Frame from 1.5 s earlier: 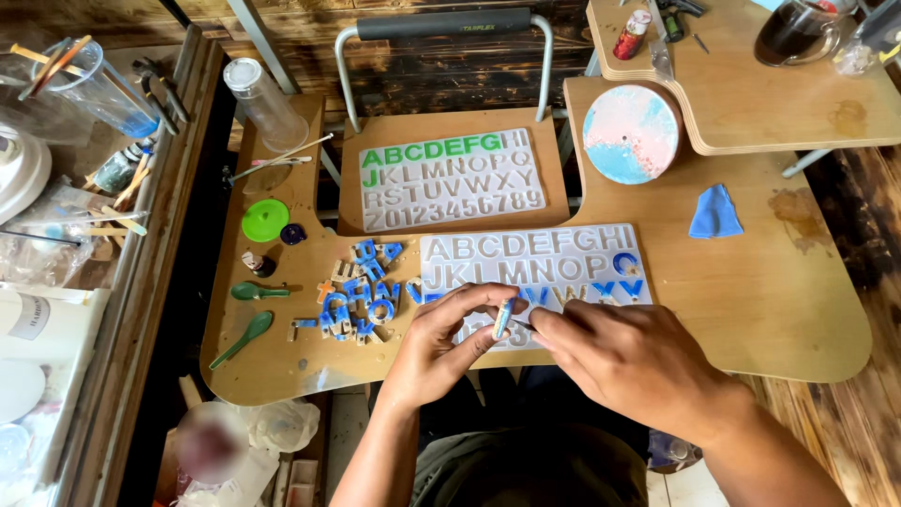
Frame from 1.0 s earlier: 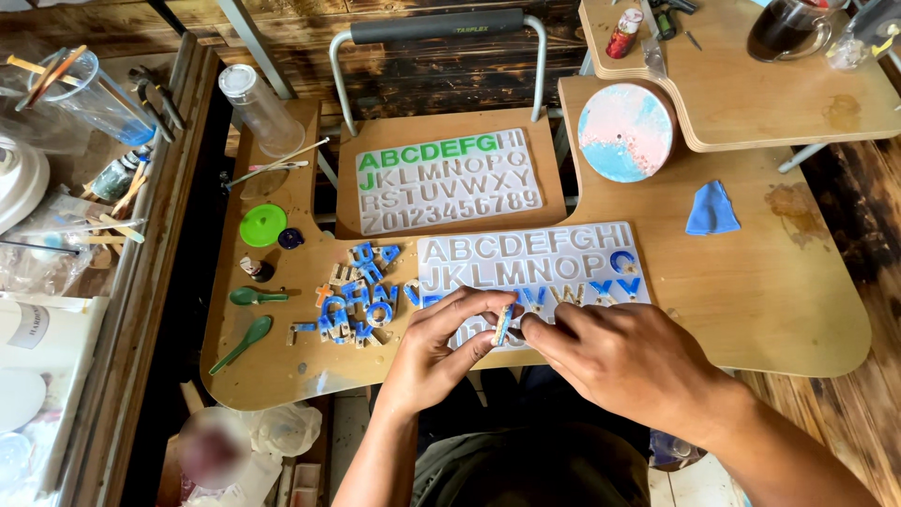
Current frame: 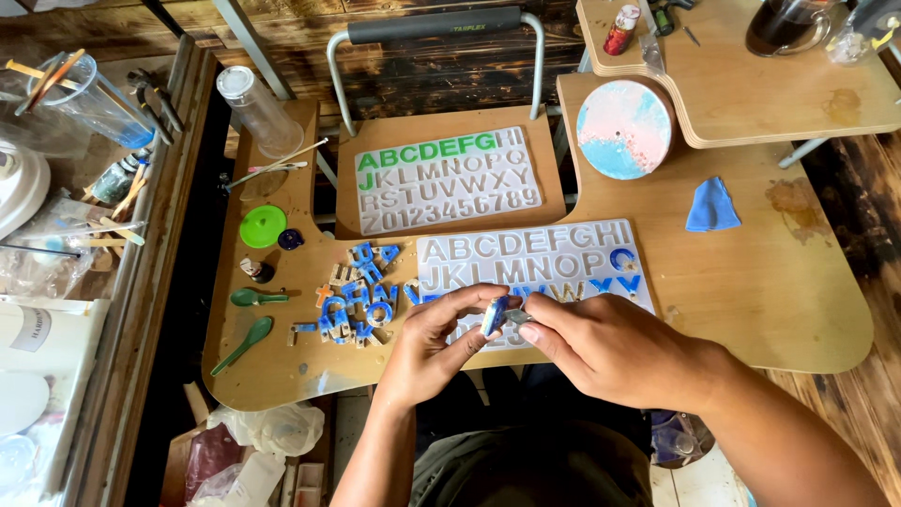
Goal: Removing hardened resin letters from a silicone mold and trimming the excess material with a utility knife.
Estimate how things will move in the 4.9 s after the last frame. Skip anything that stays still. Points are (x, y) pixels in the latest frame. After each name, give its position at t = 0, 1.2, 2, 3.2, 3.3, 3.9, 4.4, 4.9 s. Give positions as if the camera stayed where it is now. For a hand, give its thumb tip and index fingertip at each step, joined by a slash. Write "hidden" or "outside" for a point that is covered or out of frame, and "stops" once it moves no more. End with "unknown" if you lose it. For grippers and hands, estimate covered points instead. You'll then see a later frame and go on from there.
blue and gold resin letter P: (493, 315) (505, 311) (512, 312) (514, 312) (510, 311) (510, 326) (513, 327) (508, 317)
orange utility knife: (518, 318) (567, 320) (567, 324) (574, 316) (571, 315) (537, 323) (537, 320) (553, 301)
left hand: (497, 330)/(500, 289) (510, 339)/(514, 288) (506, 323)/(520, 296) (524, 344)/(523, 281) (521, 343)/(517, 283) (527, 361)/(531, 306) (528, 358)/(530, 307) (520, 346)/(522, 296)
right hand: (543, 328)/(522, 327) (534, 334)/(516, 278) (529, 335)/(540, 296) (541, 322)/(542, 294) (545, 324)/(544, 290) (569, 333)/(540, 308) (566, 333)/(556, 319) (569, 318)/(596, 326)

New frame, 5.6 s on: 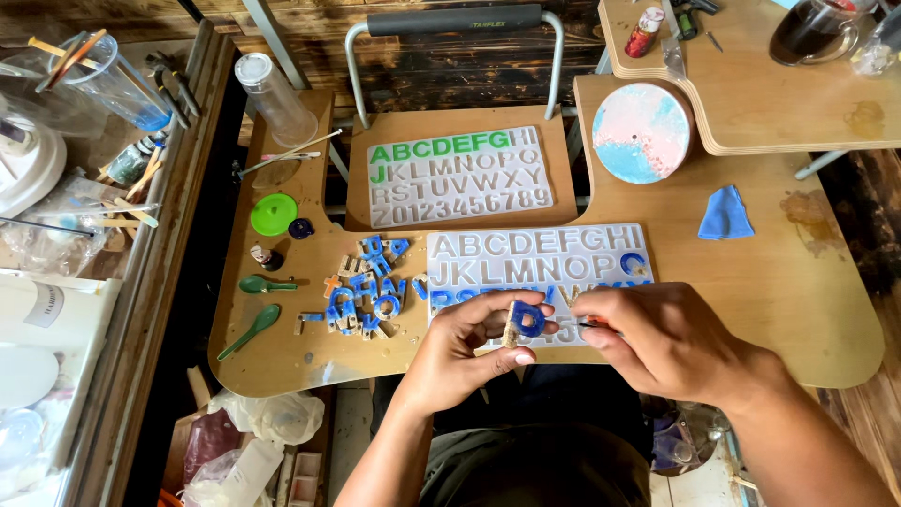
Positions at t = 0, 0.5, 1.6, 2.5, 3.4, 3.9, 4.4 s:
blue and gold resin letter P: (524, 321) (525, 337) (530, 339) (536, 333) (534, 331) (539, 329) (540, 325)
orange utility knife: (591, 324) (659, 305) (663, 307) (609, 350) (610, 343) (609, 335) (616, 333)
left hand: (534, 359)/(541, 299) (533, 362)/(526, 318) (536, 362)/(536, 325) (537, 334)/(544, 316) (524, 336)/(534, 319) (529, 333)/(540, 315) (529, 331)/(538, 312)
right hand: (594, 331)/(583, 313) (566, 355)/(564, 313) (567, 354)/(563, 310) (553, 355)/(551, 315) (556, 353)/(564, 343) (557, 349)/(570, 332) (559, 345)/(563, 318)

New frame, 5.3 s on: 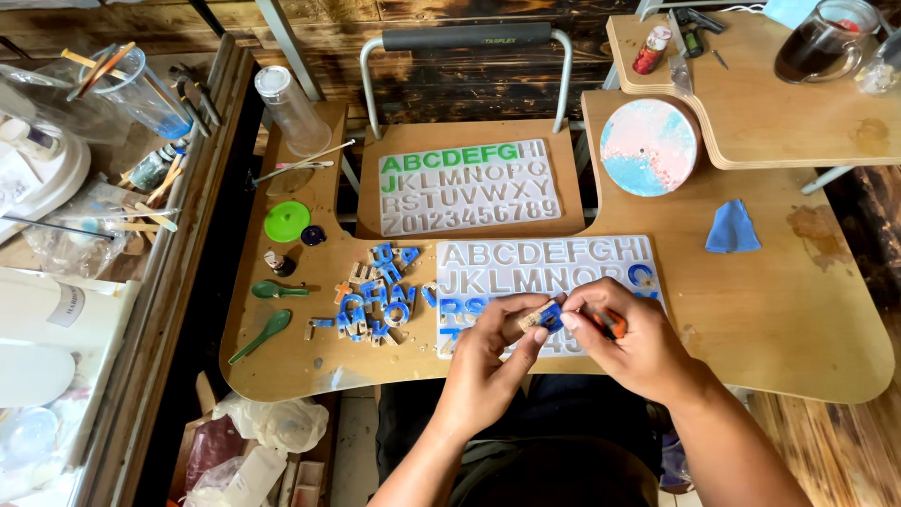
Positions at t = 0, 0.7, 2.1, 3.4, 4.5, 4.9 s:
orange utility knife: (611, 324) (582, 317) (572, 321) (611, 324) (615, 339) (608, 346)
left hand: (544, 333)/(545, 303) (543, 341)/(541, 296) (544, 326)/(550, 291) (546, 332)/(536, 296) (550, 328)/(541, 318) (543, 333)/(539, 324)
right hand: (570, 318)/(571, 315) (587, 330)/(571, 303) (564, 329)/(562, 301) (566, 328)/(574, 294) (568, 340)/(560, 308) (561, 348)/(553, 319)

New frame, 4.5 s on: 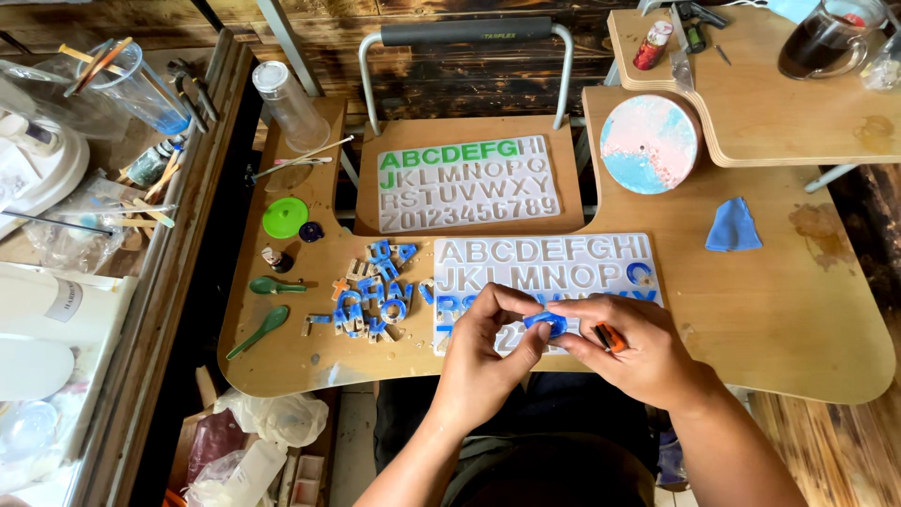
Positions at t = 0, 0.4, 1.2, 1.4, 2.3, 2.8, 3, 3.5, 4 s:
orange utility knife: (610, 338) (603, 345) (618, 331) (615, 333) (581, 349) (577, 346) (582, 352) (617, 387) (617, 382)
left hand: (544, 326)/(536, 316) (537, 331)/(533, 322) (537, 332)/(553, 322) (537, 332)/(557, 320) (535, 354)/(549, 304) (535, 356)/(551, 308) (535, 356)/(551, 307) (536, 354)/(550, 308) (522, 348)/(542, 305)
right hand: (563, 339)/(555, 306) (557, 346)/(548, 317) (570, 337)/(564, 303) (567, 339)/(562, 304) (580, 366)/(571, 349) (582, 346)/(577, 350) (580, 343)/(578, 347) (570, 341)/(560, 355) (575, 339)/(558, 338)

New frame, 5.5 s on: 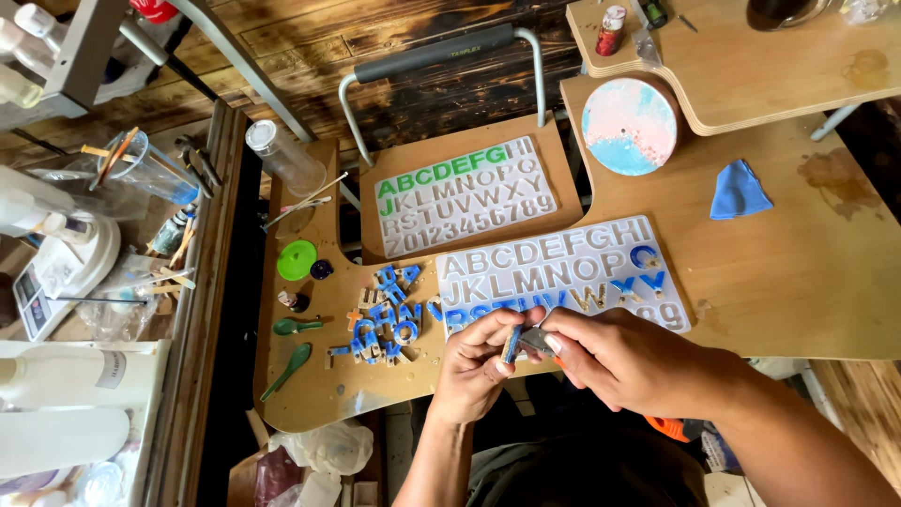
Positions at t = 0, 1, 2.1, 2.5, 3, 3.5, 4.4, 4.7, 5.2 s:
blue and gold resin letter P: (511, 344) (513, 343) (524, 326) (524, 334) (521, 336) (522, 325) (522, 334) (511, 354) (499, 312)
orange utility knife: (598, 382) (588, 378) (579, 330) (575, 334) (571, 336) (586, 342) (583, 345) (574, 351) (568, 318)
left hand: (510, 364)/(523, 318) (510, 363)/(525, 319) (516, 327)/(516, 312) (516, 332)/(520, 318) (515, 327)/(533, 306) (506, 338)/(514, 304) (507, 353)/(504, 312) (516, 359)/(540, 338) (501, 320)/(522, 291)
right hand: (555, 344)/(555, 357) (547, 357)/(527, 331) (545, 342)/(534, 310) (542, 352)/(532, 319) (531, 348)/(527, 317) (544, 335)/(530, 308) (542, 343)/(529, 313) (540, 354)/(526, 334) (544, 325)/(527, 286)

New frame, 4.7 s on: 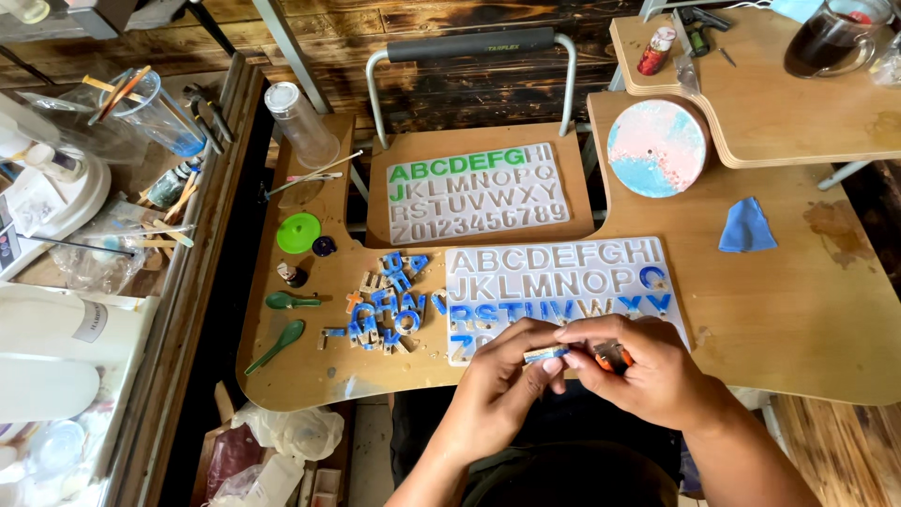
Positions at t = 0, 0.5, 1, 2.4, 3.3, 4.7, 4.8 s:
blue and gold resin letter P: (546, 353) (533, 310) (540, 306) (543, 312) (552, 321) (558, 320) (562, 320)
orange utility knife: (610, 359) (603, 325) (563, 340) (568, 336) (601, 327) (611, 321) (613, 320)
left hand: (557, 359)/(580, 341) (536, 318)/(558, 292) (549, 340)/(543, 281) (551, 337)/(555, 297) (558, 336)/(546, 323) (541, 328)/(543, 306) (544, 330)/(544, 300)
right hand: (571, 358)/(562, 336) (576, 329)/(564, 288) (563, 350)/(552, 319) (564, 348)/(557, 318) (569, 332)/(557, 305) (577, 317)/(592, 334) (579, 316)/(617, 338)

